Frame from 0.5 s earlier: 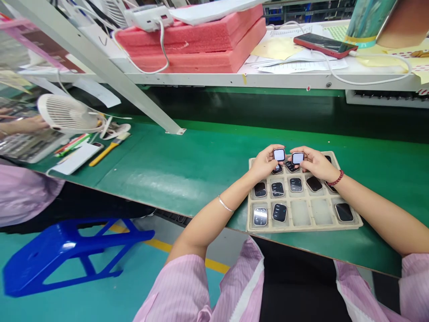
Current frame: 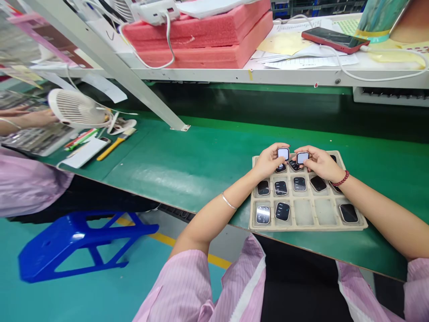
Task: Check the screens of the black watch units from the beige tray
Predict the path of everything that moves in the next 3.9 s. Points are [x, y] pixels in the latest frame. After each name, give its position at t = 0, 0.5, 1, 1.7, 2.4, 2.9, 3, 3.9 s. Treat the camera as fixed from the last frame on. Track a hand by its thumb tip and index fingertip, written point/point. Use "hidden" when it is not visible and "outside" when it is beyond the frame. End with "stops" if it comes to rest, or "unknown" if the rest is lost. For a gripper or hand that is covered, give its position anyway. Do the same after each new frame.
left hand: [286, 161]/[288, 148] [286, 161]/[287, 146] [291, 159]/[288, 151] [288, 151]/[288, 155] [286, 161]/[288, 151] [286, 162]/[289, 149] [285, 162]/[289, 148] [287, 155]/[290, 151]

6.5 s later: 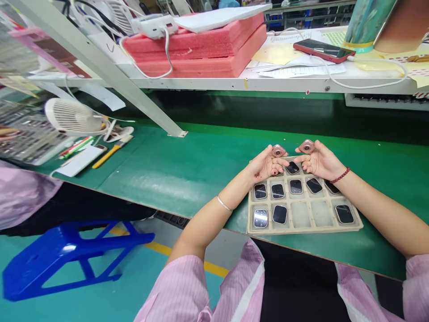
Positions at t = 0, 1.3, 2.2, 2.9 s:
black square smartwatch unit: [279, 151] [282, 160] stops
black square smartwatch unit: [307, 147] [300, 162] stops
left hand: [276, 146]/[286, 155] [284, 166]/[289, 153] [287, 162]/[287, 157] [283, 164]/[288, 153]
right hand: [309, 143]/[297, 152] [296, 168]/[292, 160] stops

